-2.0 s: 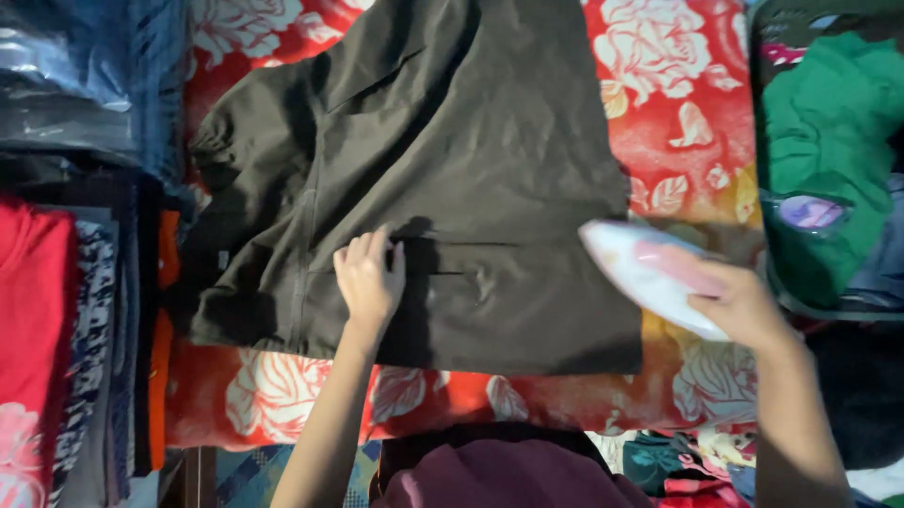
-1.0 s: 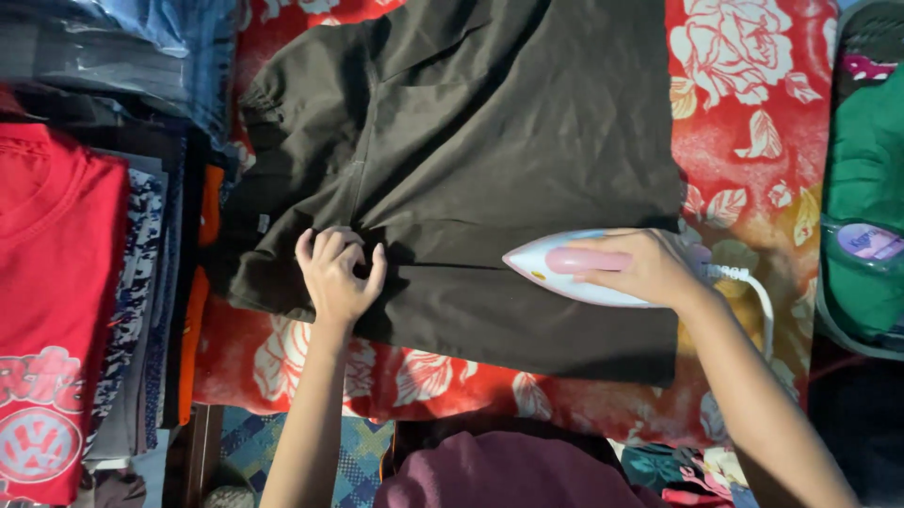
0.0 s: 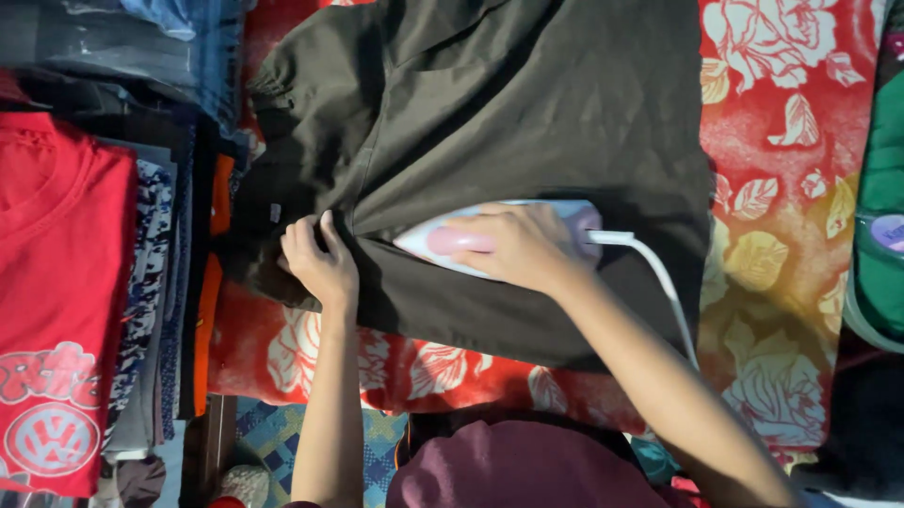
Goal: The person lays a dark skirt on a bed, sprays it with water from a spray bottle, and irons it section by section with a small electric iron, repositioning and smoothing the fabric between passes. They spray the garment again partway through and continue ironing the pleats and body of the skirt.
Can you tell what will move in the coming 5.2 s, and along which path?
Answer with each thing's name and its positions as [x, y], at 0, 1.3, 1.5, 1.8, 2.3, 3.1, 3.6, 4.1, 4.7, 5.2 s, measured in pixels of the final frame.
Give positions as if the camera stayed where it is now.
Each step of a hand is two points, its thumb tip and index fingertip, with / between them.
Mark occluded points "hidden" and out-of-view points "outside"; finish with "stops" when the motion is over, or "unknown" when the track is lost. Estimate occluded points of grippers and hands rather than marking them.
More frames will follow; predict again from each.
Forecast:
dark olive skirt: [487, 176] [485, 170] [484, 167] [483, 165] [492, 167] [505, 158] [510, 104] [588, 82] [519, 200] [505, 201]
pink and white electric iron: [494, 240] [492, 238] [510, 241] [555, 244] [484, 240] [814, 280] stops
left hand: [327, 213]/[319, 224] [315, 214]/[311, 226] [316, 215]/[311, 227] [317, 212]/[311, 224] [318, 208]/[310, 220] [277, 233]/[232, 279] [211, 79]/[235, 76] outside [249, 241]/[231, 257] [283, 142]/[232, 179]
right hand: [451, 256]/[444, 219] [445, 257]/[437, 216] [471, 262]/[460, 223] [514, 252]/[513, 214] [435, 256]/[427, 225] [739, 272]/[767, 275] [785, 132]/[789, 129] outside [703, 377]/[722, 378] [733, 179]/[737, 184]

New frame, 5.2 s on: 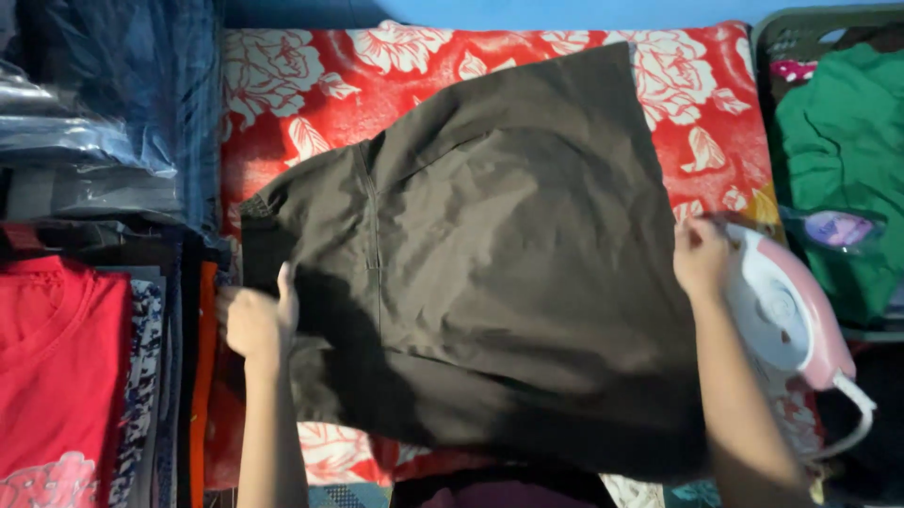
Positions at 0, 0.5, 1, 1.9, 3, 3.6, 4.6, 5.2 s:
dark olive skirt: [487, 275] [478, 266] [480, 277] [480, 277] [483, 263] [467, 256] [468, 292] [468, 292]
pink and white electric iron: [784, 308] [784, 308] [784, 308] [690, 294] [566, 304] [480, 298] [472, 276] [440, 245]
left hand: [284, 263]/[244, 300] [308, 190]/[254, 206] [324, 202]/[301, 191] [288, 290]/[213, 310] [272, 275]/[246, 301] [269, 274]/[242, 301] [367, 274]/[349, 240] [357, 266]/[346, 236]
right hand: [679, 228]/[685, 231] [639, 171]/[668, 182] [627, 183]/[638, 186] [685, 261]/[700, 246] [540, 322]/[545, 287] [450, 307]/[452, 274] [438, 265]/[443, 237] [400, 233]/[412, 208]

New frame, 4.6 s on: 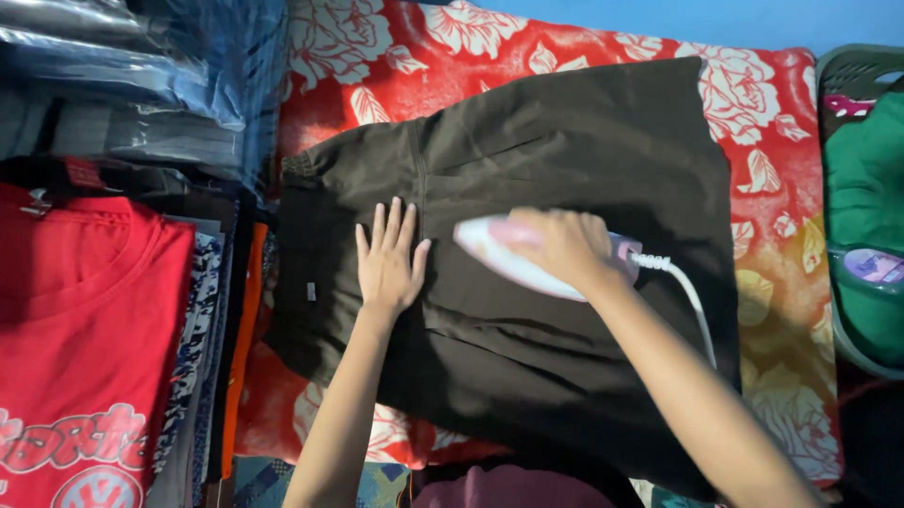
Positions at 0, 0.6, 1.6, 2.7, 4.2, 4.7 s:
pink and white electric iron: [544, 257] [516, 220] [697, 225] [569, 226] [542, 246] [748, 267]
left hand: [427, 244]/[412, 208] [417, 236]/[408, 204] [438, 237]/[406, 198] [433, 236]/[402, 198] [405, 228]/[402, 196] [405, 230]/[400, 196]
right hand: [506, 243]/[512, 215] [471, 206]/[484, 182] [667, 200]/[680, 181] [526, 226]/[531, 200] [488, 229]/[504, 209] [738, 211]/[759, 217]

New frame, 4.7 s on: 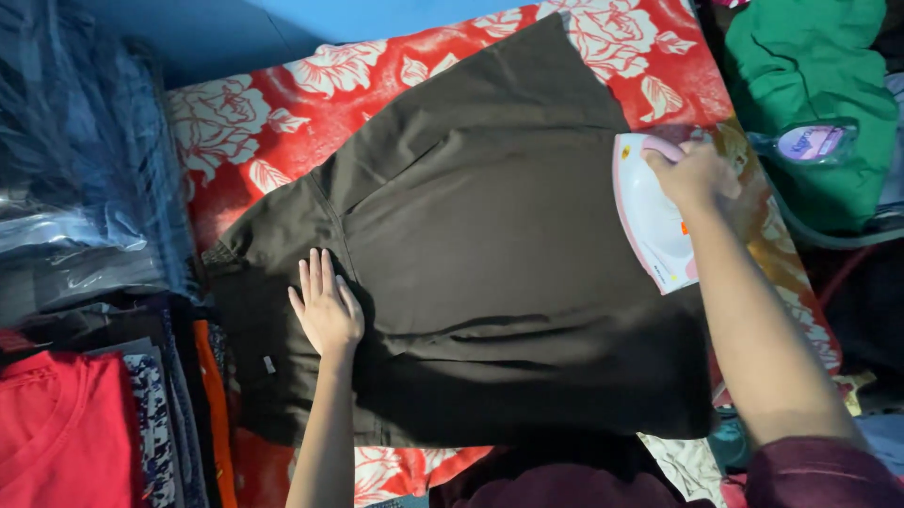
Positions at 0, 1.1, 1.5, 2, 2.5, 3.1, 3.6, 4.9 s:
dark olive skirt: [473, 268] [473, 268] [473, 268] [462, 290] [458, 336] [450, 333] [458, 327] [449, 348]
pink and white electric iron: [664, 209] [718, 181] [731, 199] [731, 199] [731, 199] [731, 199] [731, 199] [534, 274]
left hand: [340, 281]/[326, 251] [337, 282]/[317, 254] [335, 322]/[286, 311] [405, 360]/[404, 350] [363, 458]/[364, 457] [367, 259]/[345, 256] [456, 282]/[440, 286] [332, 323]/[302, 306]
right hand: [641, 157]/[664, 155] [689, 129]/[718, 121] [667, 202]/[668, 178] [641, 289]/[664, 294] [684, 449]/[691, 434] [591, 173]/[615, 166] [597, 207]/[607, 194] [516, 264]/[557, 260]

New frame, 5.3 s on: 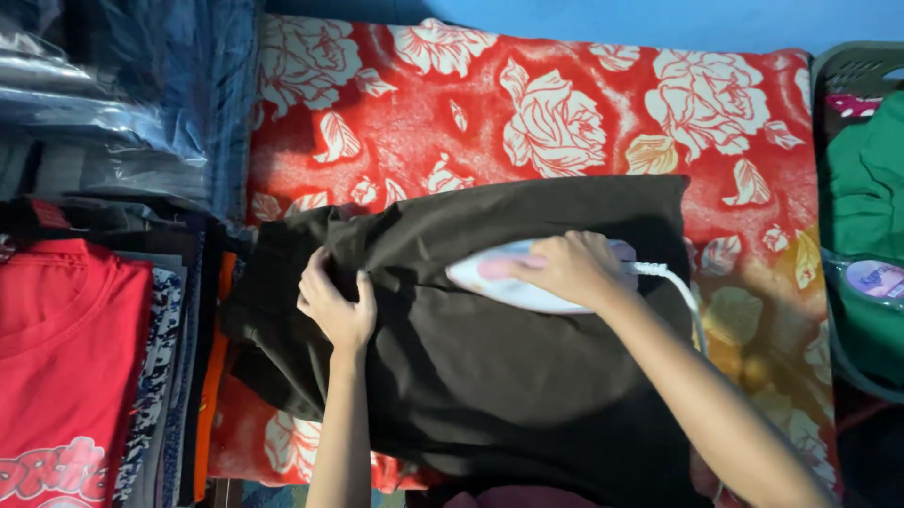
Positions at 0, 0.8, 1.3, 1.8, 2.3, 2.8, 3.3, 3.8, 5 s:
dark olive skirt: [473, 336] [473, 333] [475, 325] [470, 321] [467, 329] [464, 329] [461, 322] stops
pink and white electric iron: [537, 277] [479, 270] [639, 284] [558, 277] [511, 273] [660, 296] [595, 202] [441, 190] [604, 184]
left hand: [362, 269]/[330, 254] [346, 256]/[338, 275] [343, 258]/[338, 279] [343, 256]/[338, 276] [344, 258]/[339, 276] [366, 245]/[329, 211] [332, 205]/[320, 217] [305, 196]/[306, 209] [295, 193]/[300, 209]
right hand: [505, 266]/[544, 266] [432, 267]/[465, 262] [609, 271]/[643, 285] [524, 271]/[565, 277] [462, 268]/[497, 268] [655, 274]/[692, 287] [582, 204]/[620, 212] [388, 210]/[428, 202] [577, 177]/[625, 194]

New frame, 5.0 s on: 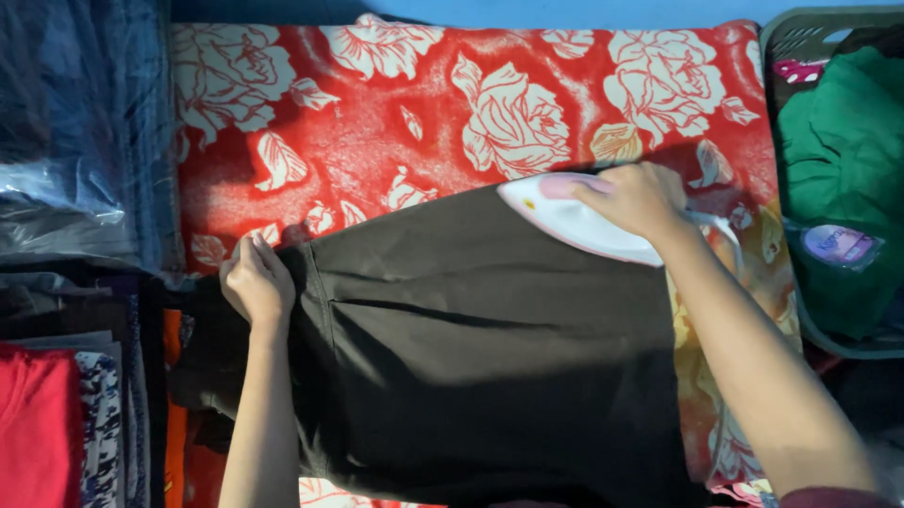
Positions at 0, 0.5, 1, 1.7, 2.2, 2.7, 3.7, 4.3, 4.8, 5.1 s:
dark olive skirt: [445, 353] [446, 350] [441, 358] [441, 348] [439, 354] [451, 345] [545, 273] [555, 272] [513, 272] [521, 274]
pink and white electric iron: [593, 216] [417, 230] [444, 245] [407, 243] [642, 252] [787, 314] [787, 314] [776, 317] [541, 290] [388, 272]
left hand: [253, 236]/[262, 252] [258, 243]/[263, 254] [256, 243]/[260, 252] [252, 243]/[257, 254] [255, 238]/[260, 249] [304, 244]/[282, 244] [363, 291]/[302, 286] [332, 286]/[317, 308] [311, 270]/[282, 252] [307, 254]/[279, 243]
right hand: [559, 193]/[609, 206] [362, 245]/[406, 224] [419, 251]/[462, 233] [367, 254]/[408, 233] [622, 207]/[655, 242] [641, 335]/[692, 302] [515, 381]/[535, 338] [774, 280]/[797, 288] unknown

